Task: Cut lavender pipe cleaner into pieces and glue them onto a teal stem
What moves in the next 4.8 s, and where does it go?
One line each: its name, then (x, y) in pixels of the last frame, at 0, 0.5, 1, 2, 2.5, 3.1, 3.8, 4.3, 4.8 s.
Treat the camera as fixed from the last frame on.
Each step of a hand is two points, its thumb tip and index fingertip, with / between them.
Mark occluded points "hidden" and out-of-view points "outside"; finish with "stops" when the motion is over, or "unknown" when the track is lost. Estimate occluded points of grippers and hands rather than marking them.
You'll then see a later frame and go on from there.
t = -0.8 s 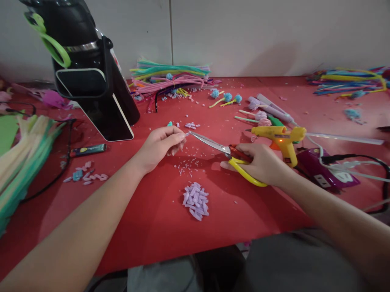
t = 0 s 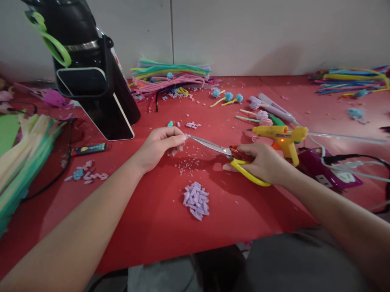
short lavender pipe cleaner piece: (186, 136) (186, 137) (187, 136) (187, 136) (187, 136) (186, 135) (188, 134) (187, 134) (190, 151)
left hand: (187, 139)/(181, 145) (186, 136)/(181, 144) (186, 136)/(181, 143) (186, 137)/(182, 144) (186, 137)/(182, 144) (184, 135)/(181, 144) (186, 134)/(184, 144) (186, 133)/(184, 144) (190, 149)/(185, 158)

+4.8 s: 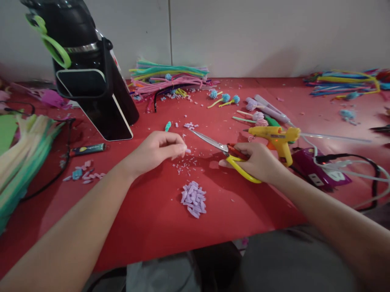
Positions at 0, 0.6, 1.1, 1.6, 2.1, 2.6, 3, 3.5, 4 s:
scissors with yellow and red handles: (226, 148) (227, 148) (237, 153) (241, 154) (240, 156) (233, 158) (230, 149) stops
left hand: (187, 149)/(183, 158) (176, 139)/(169, 147) (180, 127)/(181, 127) (180, 124)/(184, 123) (182, 123)/(181, 125) (178, 127)/(173, 125) (179, 132)/(183, 127) (181, 129)/(181, 131) (186, 132)/(185, 131)
right hand: (218, 164)/(244, 161) (222, 163)/(243, 161) (245, 160)/(253, 164) (249, 161)/(262, 166) (246, 163)/(258, 167) (239, 167)/(251, 170) (221, 162)/(245, 161) (221, 162)/(246, 162) (221, 162)/(248, 161)

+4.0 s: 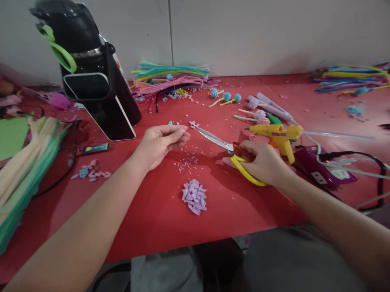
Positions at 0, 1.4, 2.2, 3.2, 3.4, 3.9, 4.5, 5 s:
scissors with yellow and red handles: (232, 148) (224, 151) (226, 150) (224, 150) (224, 150) (223, 145) (227, 146) (224, 149)
left hand: (186, 131)/(186, 130) (188, 131)/(190, 137) (188, 128)/(187, 135) (190, 130)/(191, 136) (189, 129)/(190, 136) (187, 127)/(186, 133) (182, 126)/(180, 140) (182, 126)/(181, 142)
right hand: (221, 160)/(249, 160) (214, 164)/(242, 165) (216, 164)/(243, 163) (215, 161)/(241, 165) (219, 159)/(238, 163) (223, 154)/(237, 161) (217, 161)/(243, 158) (216, 161)/(242, 161)

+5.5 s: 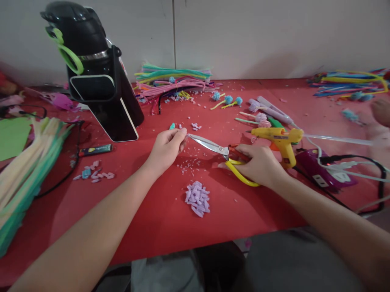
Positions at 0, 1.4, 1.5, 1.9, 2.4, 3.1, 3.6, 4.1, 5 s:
left hand: (187, 129)/(182, 146) (187, 130)/(184, 146) (186, 130)/(184, 145) (186, 128)/(185, 142) (187, 129)/(185, 143) (188, 128)/(185, 143) (188, 128)/(185, 143) (190, 129)/(186, 143) (190, 129)/(189, 140)

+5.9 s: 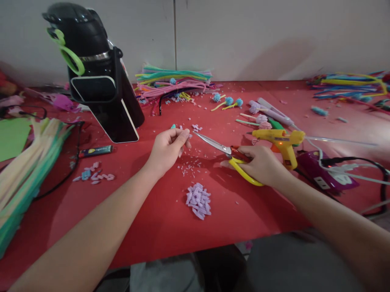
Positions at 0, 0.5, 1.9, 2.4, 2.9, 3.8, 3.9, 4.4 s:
left hand: (190, 129)/(189, 142) (188, 129)/(185, 147) (186, 134)/(181, 148) (187, 134)/(183, 146) (188, 133)/(183, 147) (189, 133)/(187, 145) stops

